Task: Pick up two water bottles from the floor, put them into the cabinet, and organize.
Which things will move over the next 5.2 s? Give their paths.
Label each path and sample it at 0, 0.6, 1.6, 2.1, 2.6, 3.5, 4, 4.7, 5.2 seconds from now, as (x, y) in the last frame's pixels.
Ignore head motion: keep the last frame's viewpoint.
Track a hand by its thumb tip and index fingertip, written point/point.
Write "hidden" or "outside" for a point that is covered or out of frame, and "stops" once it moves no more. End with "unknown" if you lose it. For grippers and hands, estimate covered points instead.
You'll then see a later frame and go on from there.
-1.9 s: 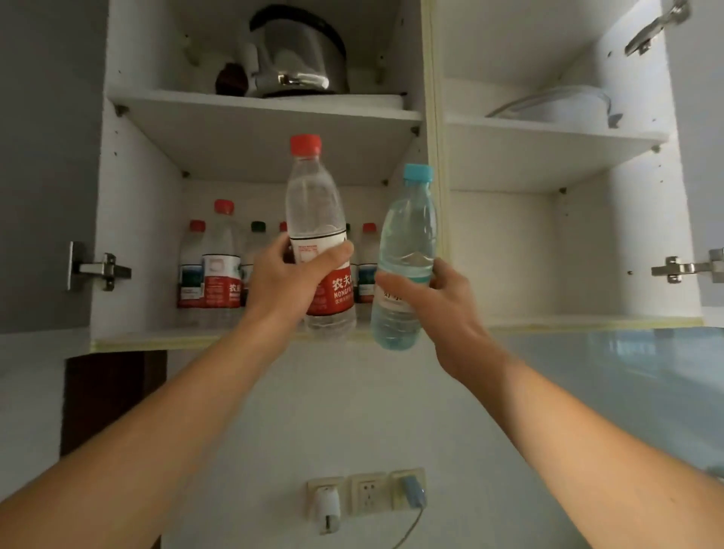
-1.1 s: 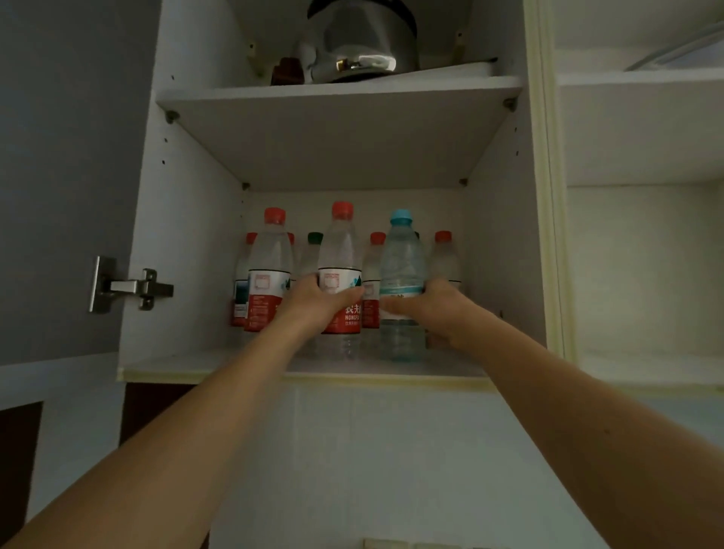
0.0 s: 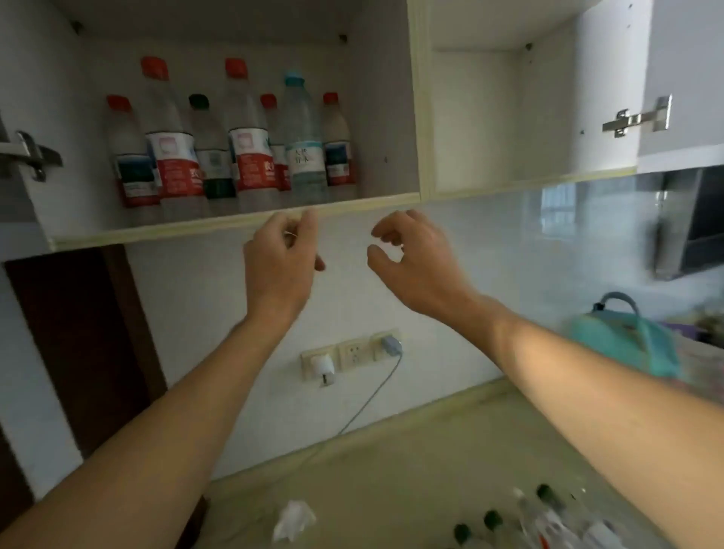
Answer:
left hand: (309, 208)/(314, 244) outside outside outside outside outside outside outside outside
right hand: (371, 247)/(373, 234) outside outside outside outside outside outside outside outside

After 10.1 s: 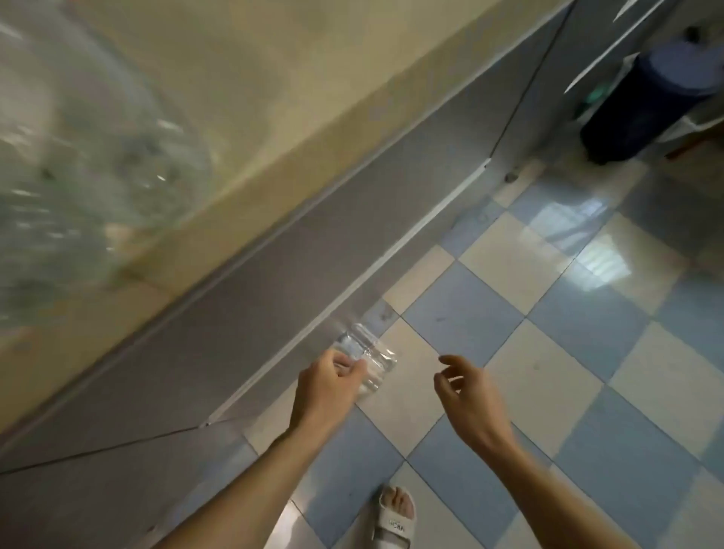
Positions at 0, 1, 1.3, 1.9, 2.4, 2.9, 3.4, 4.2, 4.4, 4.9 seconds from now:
clear bottle with wide white cap: (360, 364) (360, 366) (369, 380) (373, 365) (373, 363) (374, 361) (368, 365) hidden hidden hidden
clear ribbed bottle with small white cap: (374, 346) (377, 352) (393, 379) (398, 370) (400, 364) (400, 362) (406, 367) hidden hidden hidden
left hand: (365, 358)/(357, 369) (374, 365)/(347, 348) (382, 375)/(370, 357) (382, 356)/(372, 345) (381, 371)/(374, 353) (384, 375)/(372, 352) (380, 386)/(370, 363) unknown
right hand: (437, 373)/(437, 357) (381, 373)/(389, 356) (385, 390)/(401, 376) (390, 360)/(407, 348) (391, 373)/(407, 353) (387, 378)/(399, 351) (389, 386)/(403, 360) unknown

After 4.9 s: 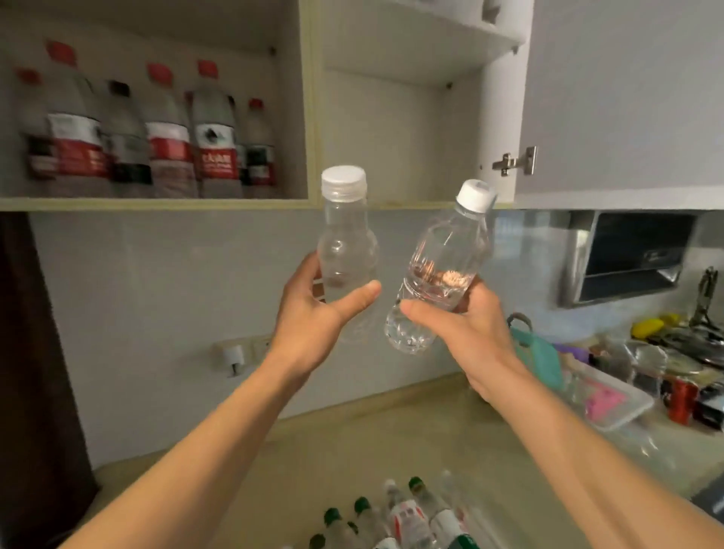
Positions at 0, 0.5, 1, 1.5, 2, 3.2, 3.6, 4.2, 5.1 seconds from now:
clear bottle with wide white cap: (348, 251) outside (104, 83) (130, 114) (154, 118) (152, 114) (160, 119) (162, 118) (64, 129)
clear ribbed bottle with small white cap: (441, 267) (266, 115) (243, 121) (257, 136) (265, 140) stops
red-capped water bottle with red and white label: (75, 122) (75, 122) (75, 122) (75, 122) (75, 122) (73, 127) (47, 128) (7, 126) (0, 118)
left hand: (379, 287)/(358, 257) (165, 120)/(143, 102) (161, 112)/(107, 83) (179, 143)/(132, 105) (220, 146)/(179, 112) (112, 146)/(81, 65) (80, 147)/(63, 76) (54, 143)/(25, 77) (20, 144)/outside
right hand: (403, 306)/(421, 278) (224, 153)/(251, 129) (218, 136)/(232, 131) (239, 150)/(264, 139) (250, 160)/(280, 128) (180, 165)/(210, 108) (183, 167)/(212, 109) (182, 167)/(213, 109) (77, 172)/(97, 149)

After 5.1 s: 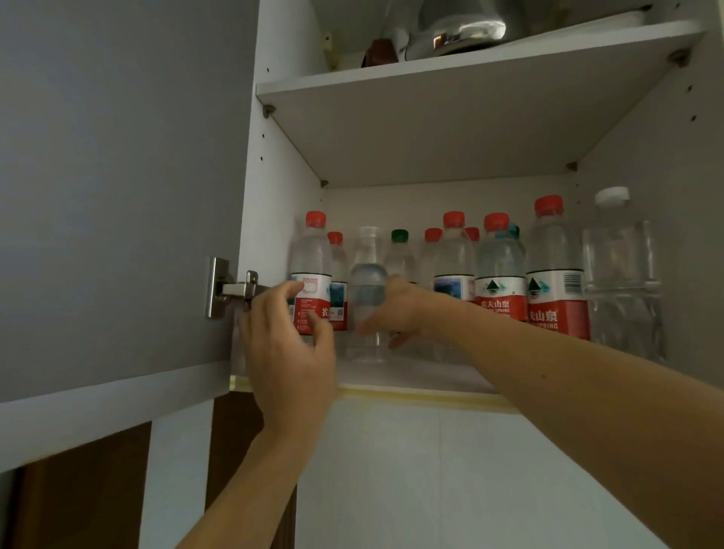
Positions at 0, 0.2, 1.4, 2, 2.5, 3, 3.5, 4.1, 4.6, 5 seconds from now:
red-capped water bottle with red and white label: (455, 281) (455, 281) (453, 288) (450, 284) (437, 283) (432, 285) (421, 284) (394, 286) stops
dented red-capped water bottle: (500, 289) (500, 289) (500, 289) (500, 289) (494, 290) (488, 291) (473, 291) (441, 290) (439, 291) (434, 292)
clear bottle with wide white cap: (368, 294) (348, 294) (362, 283) stops
left hand: (324, 313)/(297, 287) (326, 315)/(297, 286) (476, 277)/(458, 263) (476, 276)/(476, 280) (459, 269)/(459, 270) (452, 270)/(452, 271) (434, 267)/(417, 188) (414, 274)/(408, 225) (413, 294)/(408, 230) (403, 313)/(406, 237)
right hand: (357, 329)/(375, 300) (333, 331)/(352, 306) (532, 274)/(520, 234) (527, 283)/(528, 239) (497, 281)/(511, 240) (475, 304)/(485, 274) (455, 315)/(466, 285) (428, 320)/(436, 297) (424, 322)/(431, 301) (420, 332)/(429, 300)

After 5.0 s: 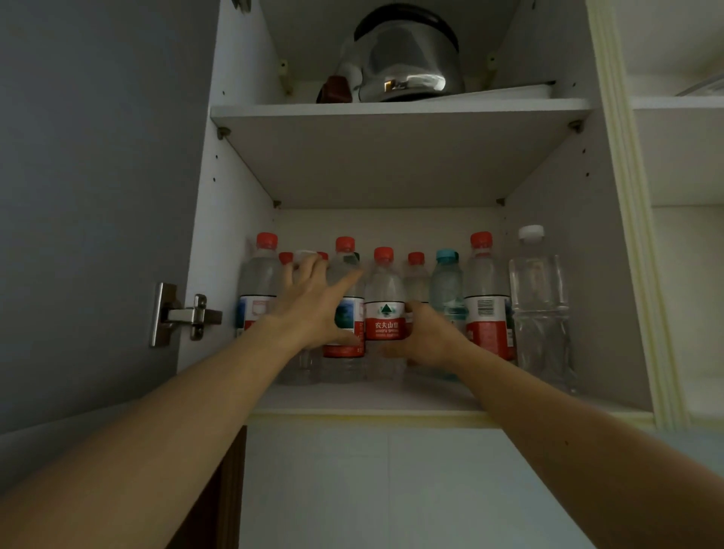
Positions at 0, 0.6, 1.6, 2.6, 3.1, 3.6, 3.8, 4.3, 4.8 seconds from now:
blue-capped water bottle: (448, 303) (448, 303) (443, 313) (432, 315) (429, 323) stops
red-capped water bottle with green mountain logo: (486, 308) (486, 308) (486, 308) (486, 308) (497, 310) (478, 310) (479, 311) (471, 313) (471, 311)
clear ribbed bottle with small white cap: (541, 310) (539, 303) (537, 304) (538, 307) (538, 305) (533, 305) (524, 309) (508, 311) (506, 309)
left hand: (355, 334)/(358, 260) (424, 265)/(406, 224) (449, 250)/(445, 244) (447, 247)/(435, 237) (487, 238)/(482, 242) (476, 241)/(468, 240) (472, 252)/(460, 233) (466, 263)/(456, 231) (483, 285)/(466, 236)
right hand: (371, 352)/(380, 321) (489, 308)/(499, 259) (525, 342)/(550, 264) (526, 343)/(550, 265) (530, 345)/(550, 263) (529, 349)/(543, 266) (532, 353)/(534, 273) (512, 361)/(525, 274) (511, 349)/(490, 271)

